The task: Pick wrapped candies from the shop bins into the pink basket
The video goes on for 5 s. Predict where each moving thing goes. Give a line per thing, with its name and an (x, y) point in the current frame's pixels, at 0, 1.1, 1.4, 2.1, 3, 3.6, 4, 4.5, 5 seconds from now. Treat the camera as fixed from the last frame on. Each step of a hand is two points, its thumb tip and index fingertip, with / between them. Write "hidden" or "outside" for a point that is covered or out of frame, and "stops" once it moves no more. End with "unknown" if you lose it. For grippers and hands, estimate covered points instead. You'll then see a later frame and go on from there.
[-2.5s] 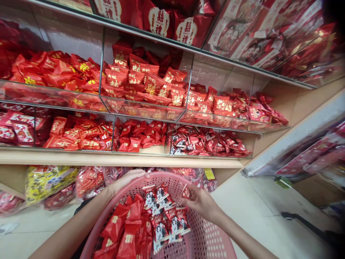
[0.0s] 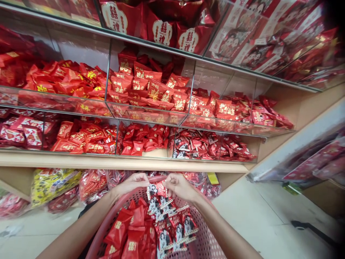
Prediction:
red candy packet with couple picture: (157, 190) (171, 224) (162, 239) (158, 230) (155, 235) stops
red candy packet with couple picture: hidden hidden hidden hidden (194, 148) (163, 176) (154, 180) (157, 183) (156, 186)
left hand: (149, 184)/(146, 186) (147, 177)/(151, 181) (147, 177)/(151, 181) (147, 178)/(151, 182) (147, 178)/(151, 182) (147, 179)/(152, 185) (149, 187)/(150, 191) (148, 187)/(149, 194) (149, 189)/(149, 195)
right hand: (161, 183)/(166, 186) (178, 218)/(184, 221) (164, 235)/(172, 234) (164, 223)/(168, 228) (195, 152)/(194, 155) (170, 177)/(170, 181) (159, 182)/(160, 184) (164, 186)/(164, 191) (159, 182)/(158, 181)

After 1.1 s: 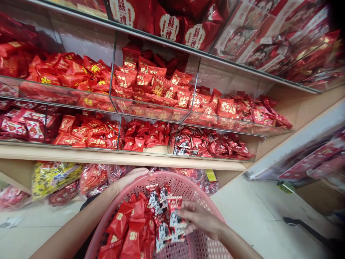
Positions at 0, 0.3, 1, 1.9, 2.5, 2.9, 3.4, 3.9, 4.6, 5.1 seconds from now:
pink perforated plastic basket: (161, 227) (161, 228) (162, 226) (162, 218) (161, 220) (163, 222) (163, 222) (161, 226) stops
red candy packet with couple picture: (175, 214) (164, 228) (159, 221) (158, 224) stops
red candy packet with couple picture: hidden hidden hidden (195, 145) (164, 171) (156, 174) (159, 177) (158, 180) (179, 228) (170, 223)
left hand: (148, 171)/(152, 176) (149, 172)/(151, 176) (149, 173)/(151, 177) (148, 173)/(151, 176) (149, 174)/(153, 180) (150, 181)/(151, 185) (149, 181)/(150, 188) (150, 183)/(150, 189) (150, 174)/(153, 184) (150, 176)/(153, 183)
right hand: (178, 211)/(184, 214) (164, 226)/(171, 226) (164, 216)/(168, 220) (196, 148)/(195, 151) (171, 172)/(171, 176) (161, 177)/(161, 179) (165, 181)/(165, 186) (161, 176)/(159, 176) (179, 222)/(183, 225) (170, 218)/(176, 218)

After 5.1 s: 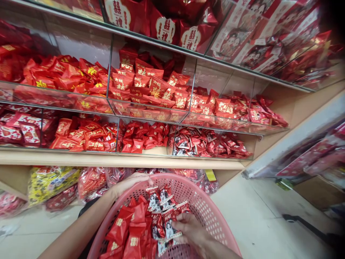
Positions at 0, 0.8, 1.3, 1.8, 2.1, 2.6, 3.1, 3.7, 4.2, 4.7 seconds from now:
pink perforated plastic basket: (163, 229) (165, 224) (164, 220) (165, 219) (165, 218) (165, 219) (164, 223) (164, 227) (163, 230) (164, 231)
red candy packet with couple picture: hidden hidden hidden hidden hidden (199, 142) (159, 184) (158, 187) (188, 209) (185, 216)
right hand: (171, 220)/(177, 220) (188, 157)/(189, 161) (190, 136)/(189, 132) (191, 135)/(189, 133) (192, 134)/(190, 132) (204, 143)/(202, 145) (168, 183)/(169, 190) (162, 190)/(169, 199) (193, 212)/(200, 222) (187, 221)/(193, 227)

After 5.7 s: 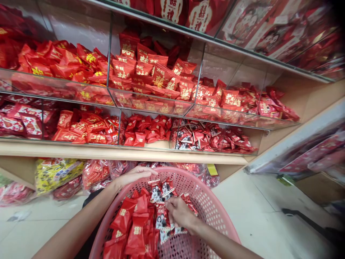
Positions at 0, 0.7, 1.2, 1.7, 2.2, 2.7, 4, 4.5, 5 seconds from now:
pink perforated plastic basket: (165, 224) (166, 224) (167, 224) (168, 224) (167, 218) stops
red candy packet with couple picture: hidden hidden hidden hidden hidden (189, 131) (159, 177) stops
left hand: (152, 174)/(158, 175) (152, 174)/(158, 175) (152, 175)/(158, 175) (152, 175)/(158, 175) (151, 168)/(157, 172) (150, 170)/(157, 171) (152, 181)/(152, 182) (152, 182)/(149, 184) (152, 181)/(148, 183)
right hand: (164, 203)/(167, 212) (166, 210)/(165, 202) (159, 225)/(158, 213) (157, 230)/(160, 218) (180, 173)/(179, 168) (189, 130)/(189, 133) (167, 170)/(168, 175) (162, 166)/(158, 169) (164, 164)/(162, 168)

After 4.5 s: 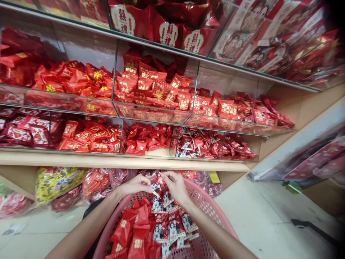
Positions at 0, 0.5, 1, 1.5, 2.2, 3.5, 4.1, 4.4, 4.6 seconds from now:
red candy packet with couple picture: (158, 185) (159, 183) (174, 179) (184, 199) (181, 202) stops
red candy packet with couple picture: hidden hidden hidden hidden hidden (193, 145) (190, 152) (177, 218) (174, 225)
left hand: (153, 191)/(150, 193) (153, 189)/(149, 192) (152, 186)/(156, 187) (154, 186)/(157, 187) stops
right hand: (163, 174)/(159, 177) (165, 172)/(163, 176) (176, 180)/(177, 180) (184, 198)/(184, 198) (186, 198)/(188, 205) (189, 149)/(190, 153) (196, 154)/(198, 159) (185, 216)/(190, 225) (181, 224)/(187, 232)

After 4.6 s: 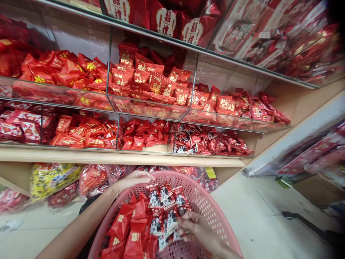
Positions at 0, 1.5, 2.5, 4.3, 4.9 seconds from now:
pink perforated plastic basket: (165, 227) (165, 223) (163, 225) (164, 221) (165, 219)
red candy packet with couple picture: hidden (191, 146) (184, 168) (179, 195) (179, 195)
right hand: (178, 218)/(183, 225) (190, 147)/(193, 152) (195, 169)/(199, 175) unknown

